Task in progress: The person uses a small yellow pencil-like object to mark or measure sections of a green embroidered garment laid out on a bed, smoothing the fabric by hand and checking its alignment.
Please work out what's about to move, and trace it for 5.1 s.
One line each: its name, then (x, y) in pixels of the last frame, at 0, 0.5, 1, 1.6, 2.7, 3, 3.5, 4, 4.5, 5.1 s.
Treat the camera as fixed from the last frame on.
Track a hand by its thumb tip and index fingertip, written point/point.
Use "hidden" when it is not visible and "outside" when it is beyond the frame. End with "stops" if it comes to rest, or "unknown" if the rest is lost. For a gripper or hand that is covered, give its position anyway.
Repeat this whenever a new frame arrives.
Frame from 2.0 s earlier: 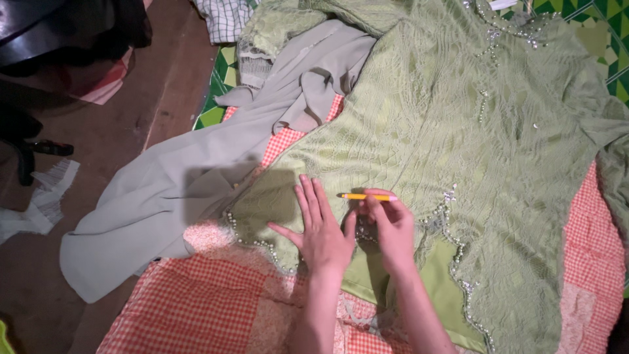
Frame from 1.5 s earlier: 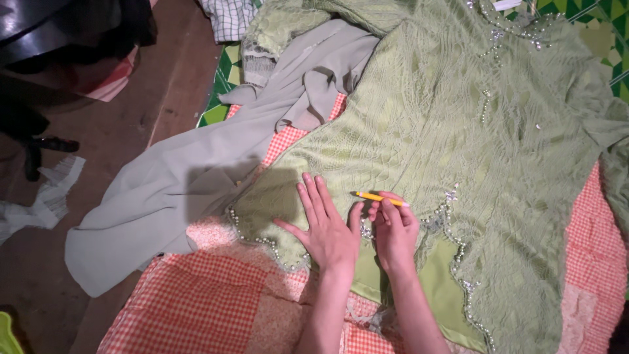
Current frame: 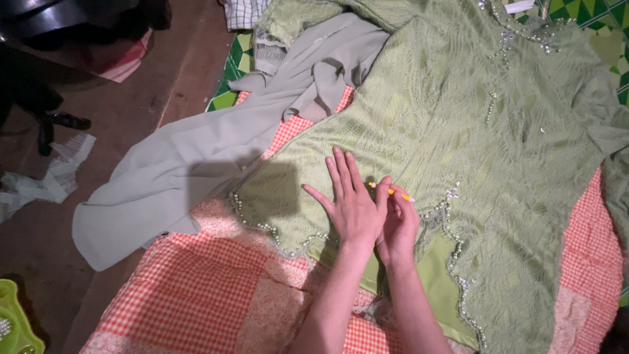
small yellow pencil: (391, 192) (392, 188) (392, 188) (409, 161) (359, 145) (360, 149) (366, 148) (414, 161) (465, 264) (448, 284)
left hand: (386, 178)/(341, 153) (387, 177)/(343, 152) (388, 176)/(340, 153) (385, 178)/(341, 153) (370, 189)/(345, 153) (370, 189)/(345, 154) (376, 192)/(342, 154) (381, 178)/(342, 153) (410, 180)/(369, 151) (406, 168)/(363, 146)
right hand: (401, 195)/(390, 185) (404, 193)/(393, 183) (402, 191)/(392, 182) (417, 163)/(411, 158) (353, 150)/(356, 144) (355, 152)/(358, 144) (360, 150)/(365, 145) (412, 162)/(408, 158) (470, 269)/(464, 259) (453, 289)/(448, 278)

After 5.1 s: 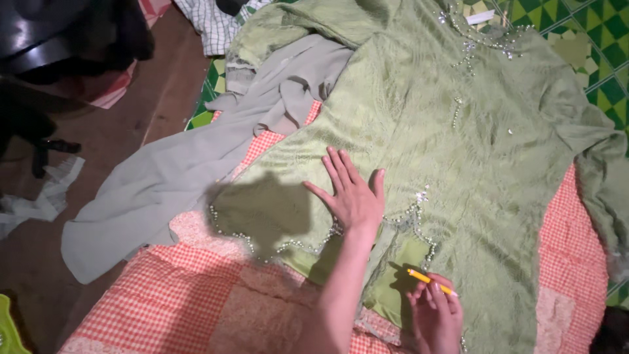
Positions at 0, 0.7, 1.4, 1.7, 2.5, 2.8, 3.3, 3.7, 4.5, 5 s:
small yellow pencil: (431, 282) (424, 280) (386, 179) (375, 174) (373, 177) (375, 175) (374, 172) (367, 167) (374, 167) (431, 273)
left hand: (379, 170)/(337, 151) (380, 174)/(342, 151) (361, 185)/(344, 154) (360, 185)/(344, 155) (361, 182)/(346, 155) (363, 182)/(346, 156) (368, 187)/(349, 158) (361, 187)/(349, 158) (361, 186)/(347, 158) (362, 177)/(337, 150)
right hand: (436, 287)/(431, 277) (429, 284)/(424, 275) (381, 182)/(380, 173) (374, 177)/(373, 170) (369, 181)/(371, 173) (373, 179)/(372, 173) (370, 176)/(370, 174) (363, 169)/(364, 168) (366, 168)/(370, 171) (438, 274)/(429, 270)

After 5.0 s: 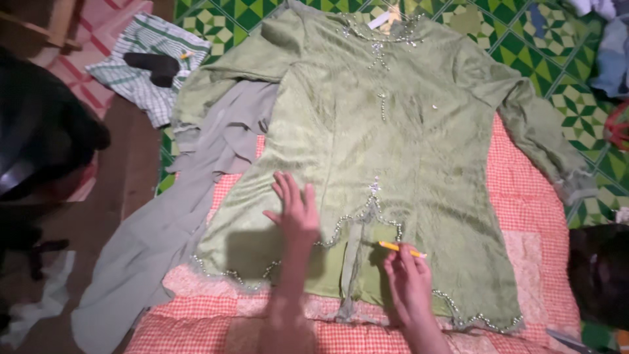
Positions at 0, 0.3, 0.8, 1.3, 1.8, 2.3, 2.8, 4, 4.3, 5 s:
small yellow pencil: (402, 250) (395, 252) (388, 266) (392, 272) (395, 275) (393, 278) (388, 271) (386, 265) stops
left hand: (310, 187)/(282, 172) (280, 177)/(281, 141) (278, 188)/(311, 174) (273, 189)/(306, 178) (271, 188)/(303, 180) (270, 188)/(304, 179) (272, 182)/(307, 176) (279, 183)/(313, 179) stops
right hand: (408, 249)/(400, 248) (402, 250)/(392, 249) (397, 266)/(391, 261) (397, 269)/(387, 265) (399, 270)/(390, 267) (400, 274)/(392, 271) (394, 269)/(385, 268) (392, 264)/(383, 265) stops

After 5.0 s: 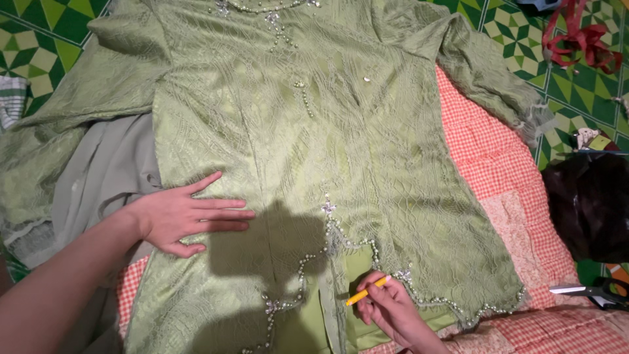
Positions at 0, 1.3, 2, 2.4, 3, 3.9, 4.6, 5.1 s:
small yellow pencil: (368, 290) (369, 291) (362, 289) (356, 286) (349, 277) (352, 278) stops
left hand: (202, 247)/(247, 229) (203, 247)/(247, 229) (185, 257)/(234, 232) (192, 258)/(232, 227) (251, 242)/(221, 212) (243, 254)/(174, 235) (239, 268)/(186, 262) (290, 259)/(260, 231)
right hand: (372, 285)/(362, 289) (373, 287)/(363, 293) (365, 287)/(355, 287) (361, 283)/(351, 284) (353, 276)/(342, 277) (357, 275)/(348, 277) stops

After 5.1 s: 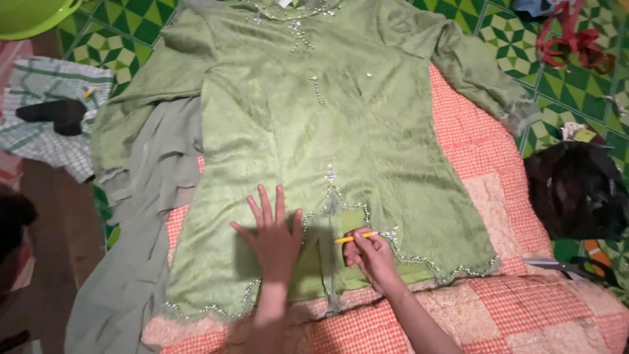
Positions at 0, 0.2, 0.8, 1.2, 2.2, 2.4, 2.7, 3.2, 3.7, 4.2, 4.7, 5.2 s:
small yellow pencil: (356, 237) (356, 237) (355, 237) (354, 237) (359, 236) (359, 239) (358, 239) (358, 238) (359, 241) (363, 241) (368, 246) (372, 248)
left hand: (299, 212)/(276, 187) (299, 208)/(265, 190) (301, 232)/(279, 206) (304, 240)/(289, 214) (237, 220)/(263, 188) (232, 207)/(267, 187) (230, 199)/(265, 181) (229, 199)/(264, 184) (230, 207)/(262, 187) (229, 209)/(260, 188) (226, 208)/(258, 189) (224, 206)/(255, 189)
right hand: (359, 234)/(351, 237) (359, 235)/(351, 237) (359, 234)/(351, 236) (358, 235)/(351, 236) (362, 235)/(354, 236) (363, 237)/(354, 239) (362, 237)/(353, 238) (363, 235)/(353, 236) (364, 239)/(354, 240) (368, 240)/(359, 239) (374, 243)/(363, 242) (377, 247)/(369, 246)

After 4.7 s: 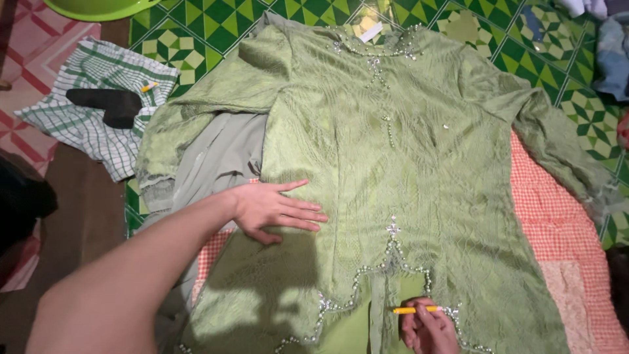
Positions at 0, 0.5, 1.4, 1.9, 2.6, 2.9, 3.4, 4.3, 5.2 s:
small yellow pencil: (417, 310) (420, 313) (404, 300) (402, 299) (402, 300) (400, 300) (402, 299) (407, 299) (339, 182)
left hand: (277, 242)/(318, 228) (275, 239)/(315, 227) (336, 233)/(297, 206) (350, 208)/(303, 204) (341, 200)/(295, 202) (342, 204)/(299, 201) (349, 210)/(309, 199) (348, 211)/(307, 201) (344, 210)/(305, 197)
right hand: (425, 308)/(412, 305) (426, 313)/(415, 309) (408, 300)/(397, 299) (406, 297)/(395, 297) (405, 298)/(394, 298) (406, 296)/(394, 296) (407, 297)/(395, 296) (411, 297)/(400, 296) (338, 186)/(334, 179)

